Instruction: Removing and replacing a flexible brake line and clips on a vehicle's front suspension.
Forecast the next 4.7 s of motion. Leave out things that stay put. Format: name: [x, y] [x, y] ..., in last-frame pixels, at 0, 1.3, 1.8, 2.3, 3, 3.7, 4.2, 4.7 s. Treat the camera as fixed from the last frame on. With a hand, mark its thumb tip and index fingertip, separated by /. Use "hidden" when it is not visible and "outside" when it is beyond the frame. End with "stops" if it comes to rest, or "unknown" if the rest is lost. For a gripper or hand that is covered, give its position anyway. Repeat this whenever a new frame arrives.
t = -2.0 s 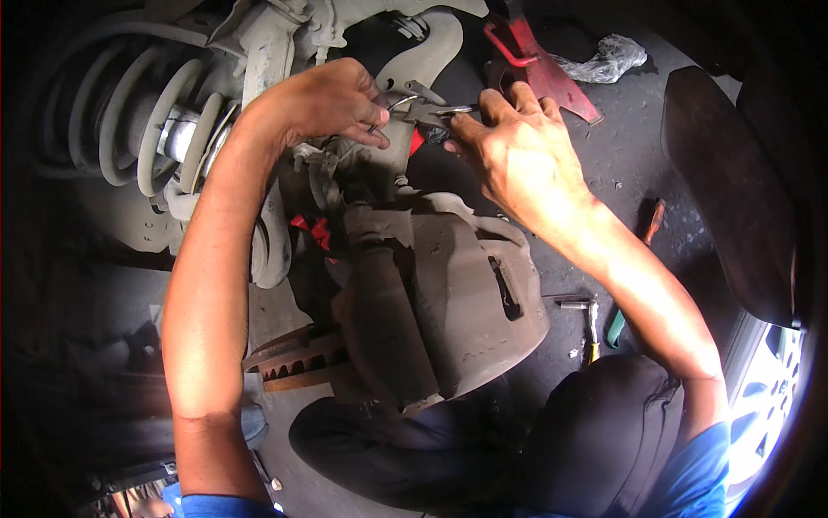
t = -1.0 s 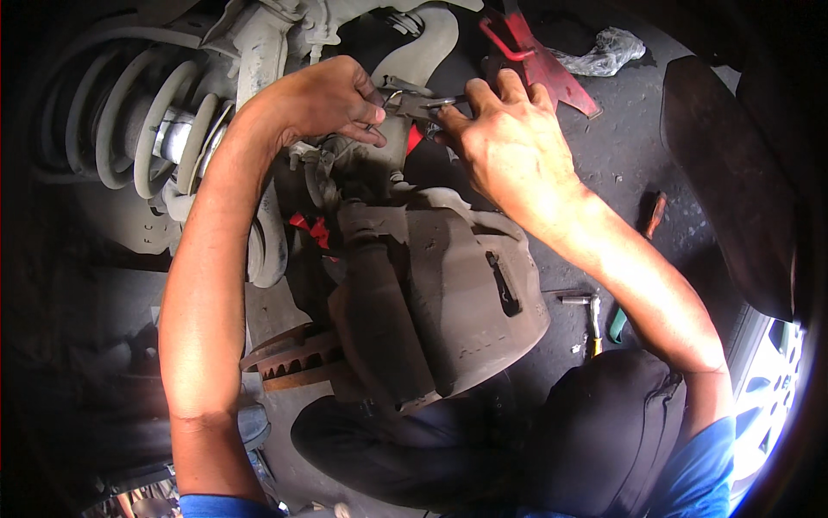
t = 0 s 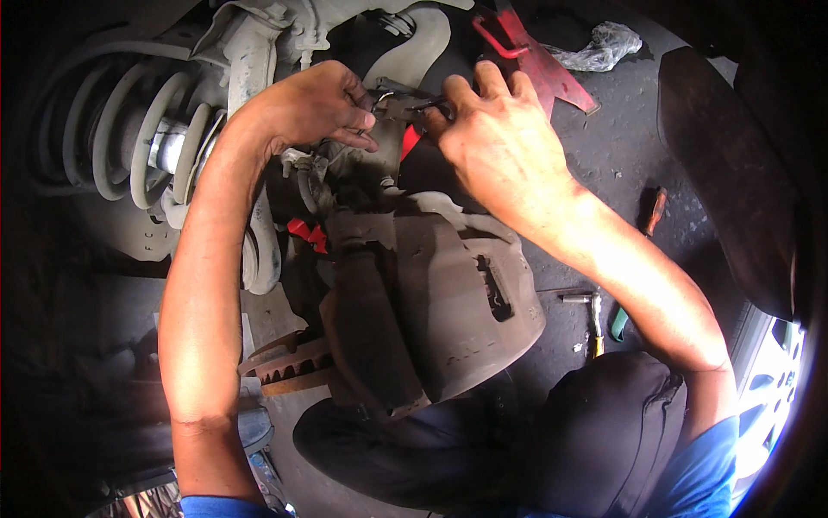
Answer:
metal pliers: [428, 111] [427, 113] [428, 110] [433, 112] [440, 126] [434, 125] stops
thin metal cotter pin: [380, 100] [379, 101] [379, 102] [378, 105] [378, 125] stops
right hand: [448, 129]/[452, 118] [453, 132]/[454, 121] [456, 127]/[456, 117] [462, 132]/[453, 114] [453, 156]/[455, 132] [446, 153]/[452, 128] [444, 151]/[448, 128] [441, 148]/[448, 127]

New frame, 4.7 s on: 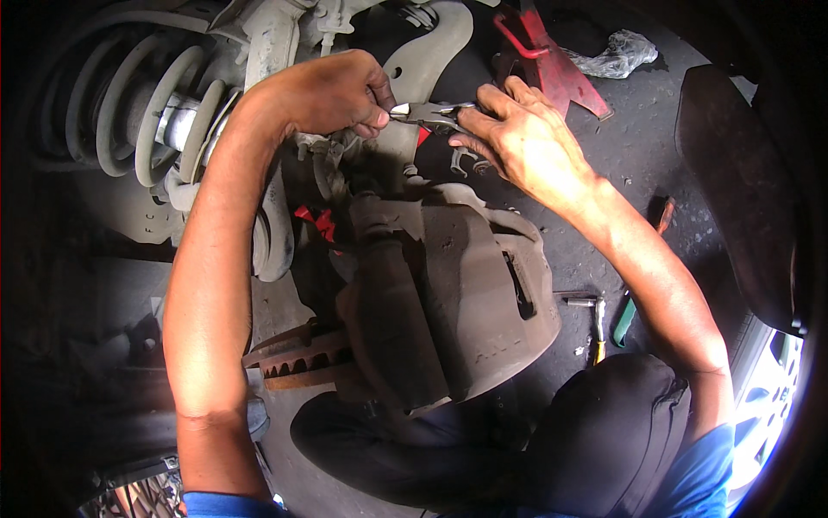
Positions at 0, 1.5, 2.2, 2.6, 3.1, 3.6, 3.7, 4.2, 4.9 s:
right hand: [461, 142]/[469, 121] [459, 149]/[466, 122] [457, 145]/[468, 120] [457, 141]/[462, 113] [466, 135]/[467, 114] [467, 136]/[468, 116] [463, 139]/[472, 119] [479, 121]/[477, 104] [487, 118]/[474, 98]

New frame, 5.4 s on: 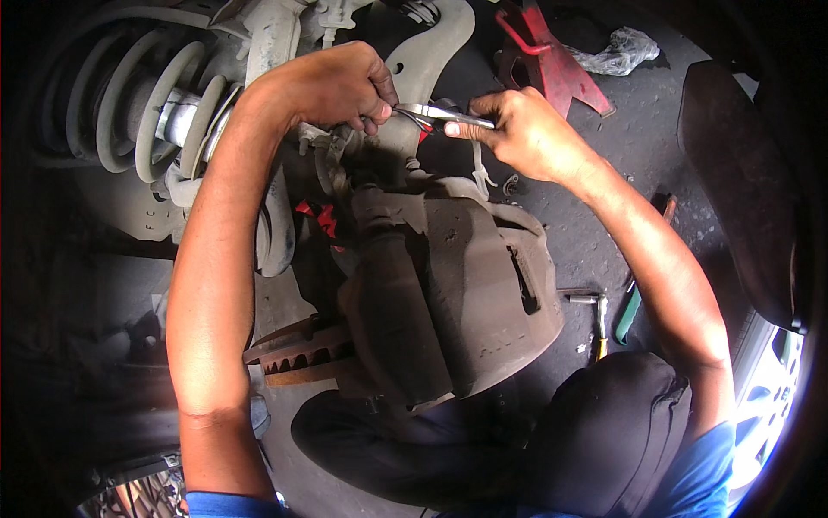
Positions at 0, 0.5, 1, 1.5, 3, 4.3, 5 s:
metal pliers: [457, 117] [457, 119] [457, 119] [464, 118] [411, 80] [445, 86] [489, 148]
thin metal cotter pin: [402, 113] [402, 115] [402, 116] [406, 117] hidden [415, 123] [420, 123]
left hand: [388, 113]/[387, 109] [388, 117]/[387, 111] [390, 117]/[386, 112] [389, 118]/[386, 113] [380, 86]/[378, 91] [402, 131]/[400, 127] [405, 131]/[399, 122]
right hand: [454, 132]/[475, 121] [448, 137]/[472, 132] [464, 134]/[478, 126] [463, 133]/[479, 126] [393, 108]/[399, 104] [432, 129]/[429, 107] [517, 173]/[506, 139]

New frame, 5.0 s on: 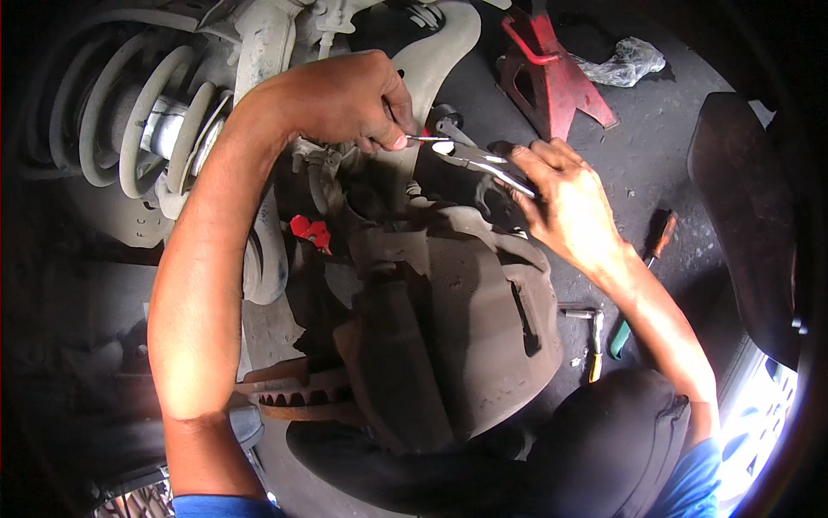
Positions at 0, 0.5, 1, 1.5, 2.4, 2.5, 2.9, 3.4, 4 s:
metal pliers: [492, 164] [470, 142] [468, 136] [466, 133] [470, 129] [469, 128] stops
thin metal cotter pin: [420, 137] [413, 133] [412, 129] [412, 127] stops
left hand: [405, 146]/[399, 134] [403, 143]/[395, 130] [403, 139]/[395, 124] [402, 138]/[395, 124] [405, 135]/[399, 122] [406, 136]/[399, 121] stops
right hand: [520, 191]/[510, 157] [505, 164]/[493, 132] [508, 154]/[484, 117] [510, 145]/[482, 109] [497, 153]/[480, 106] [497, 152]/[479, 105] [497, 148]/[479, 106] [496, 147]/[483, 112] [487, 149]/[479, 114]

